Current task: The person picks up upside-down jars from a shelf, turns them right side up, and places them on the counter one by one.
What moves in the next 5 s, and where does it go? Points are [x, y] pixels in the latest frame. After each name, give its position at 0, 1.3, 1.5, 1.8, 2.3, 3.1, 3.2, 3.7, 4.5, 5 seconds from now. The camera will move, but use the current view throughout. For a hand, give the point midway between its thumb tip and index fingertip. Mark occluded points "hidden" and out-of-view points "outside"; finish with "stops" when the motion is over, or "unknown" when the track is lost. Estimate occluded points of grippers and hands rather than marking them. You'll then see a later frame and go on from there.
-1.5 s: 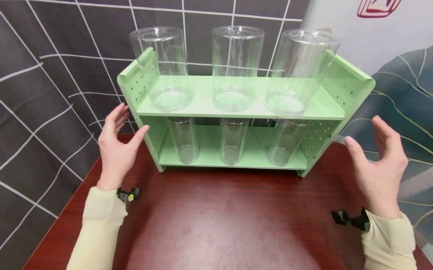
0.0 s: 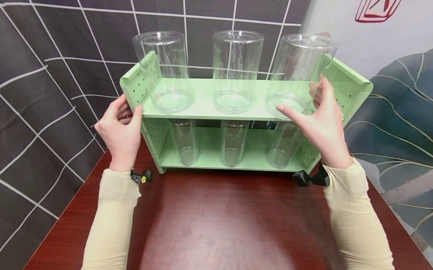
clear plastic jar with lid: [298, 76] [321, 82] [323, 87] [313, 98] [283, 130] [247, 176] [244, 176] [238, 189] [218, 181] [187, 178]
left hand: [135, 97] [136, 98] [135, 98] [136, 98] [136, 99] [174, 133] [197, 151] [229, 190] [208, 184] [182, 183]
right hand: [305, 89] [319, 103] [321, 108] [315, 119] [297, 146] [262, 176] [259, 177] [244, 185] [299, 140] [355, 111]

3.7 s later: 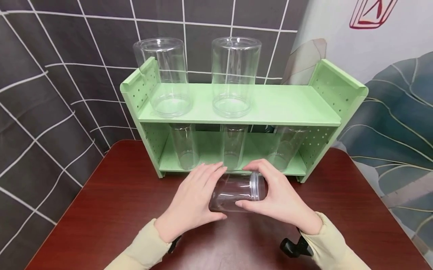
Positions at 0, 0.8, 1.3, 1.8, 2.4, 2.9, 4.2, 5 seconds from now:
clear plastic jar with lid: [237, 192] [217, 185] [187, 182] [136, 167] [115, 146] [129, 144] stops
left hand: [229, 194] [207, 188] [181, 187] [142, 173] [120, 153] [130, 151] [136, 129] [219, 105]
right hand: [243, 188] [297, 143] [351, 114] [350, 110] stops

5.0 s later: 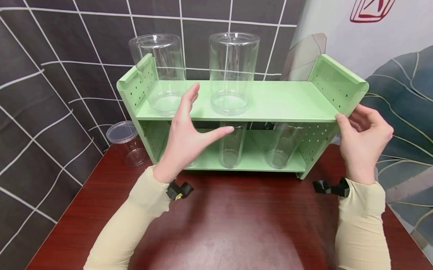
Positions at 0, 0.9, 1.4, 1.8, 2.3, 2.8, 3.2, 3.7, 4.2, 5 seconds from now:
clear plastic jar with lid: [232, 73] [233, 73] [233, 72] [229, 70] [234, 82] [231, 98] [233, 116] [233, 145] [232, 170] [241, 184]
left hand: [217, 103] [230, 85] [229, 86] [227, 87] [229, 99] [228, 117] [230, 136] [230, 161] [228, 180] [232, 185]
right hand: [348, 107] [348, 109] [348, 109] [349, 109] [349, 109] [349, 109] [349, 109] [349, 109] [349, 109] [285, 145]

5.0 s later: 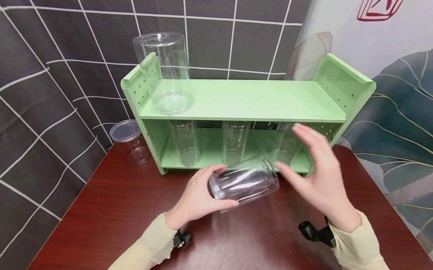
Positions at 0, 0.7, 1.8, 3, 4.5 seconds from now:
clear plastic jar with lid: [244, 184] [243, 184] [256, 178] [318, 157] [359, 154]
left hand: [234, 185] [241, 182] [160, 134] [138, 99] [137, 99]
right hand: [289, 146] [253, 186] [262, 182] [319, 166] [363, 158]

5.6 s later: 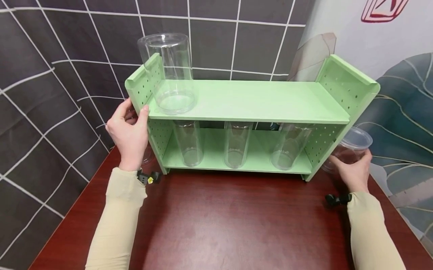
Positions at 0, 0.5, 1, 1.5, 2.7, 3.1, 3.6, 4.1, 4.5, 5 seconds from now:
clear plastic jar with lid: [170, 73] [170, 73] [170, 73] [170, 73] [168, 74] [178, 71] [201, 64] [219, 80] [226, 97] [233, 133]
right hand: [351, 150] [386, 132] [361, 121] [248, 123] [179, 81] [187, 78] [209, 75] [225, 91] [233, 111] [241, 149]

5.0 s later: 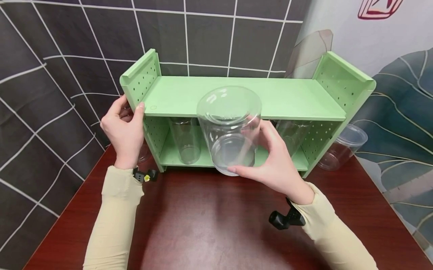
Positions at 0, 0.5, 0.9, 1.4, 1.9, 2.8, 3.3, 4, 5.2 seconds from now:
clear plastic jar with lid: [231, 130] [235, 155] [232, 173] [231, 181] [233, 186] [201, 174] [167, 169] [120, 161] [122, 158]
left hand: [135, 97] [135, 96] [134, 106] [223, 173] [229, 188] [193, 176] [165, 174] [119, 169] [120, 163]
right hand: [238, 146] [244, 166] [245, 175] [245, 178] [239, 180] [299, 136] [360, 119] [351, 107] [353, 109]

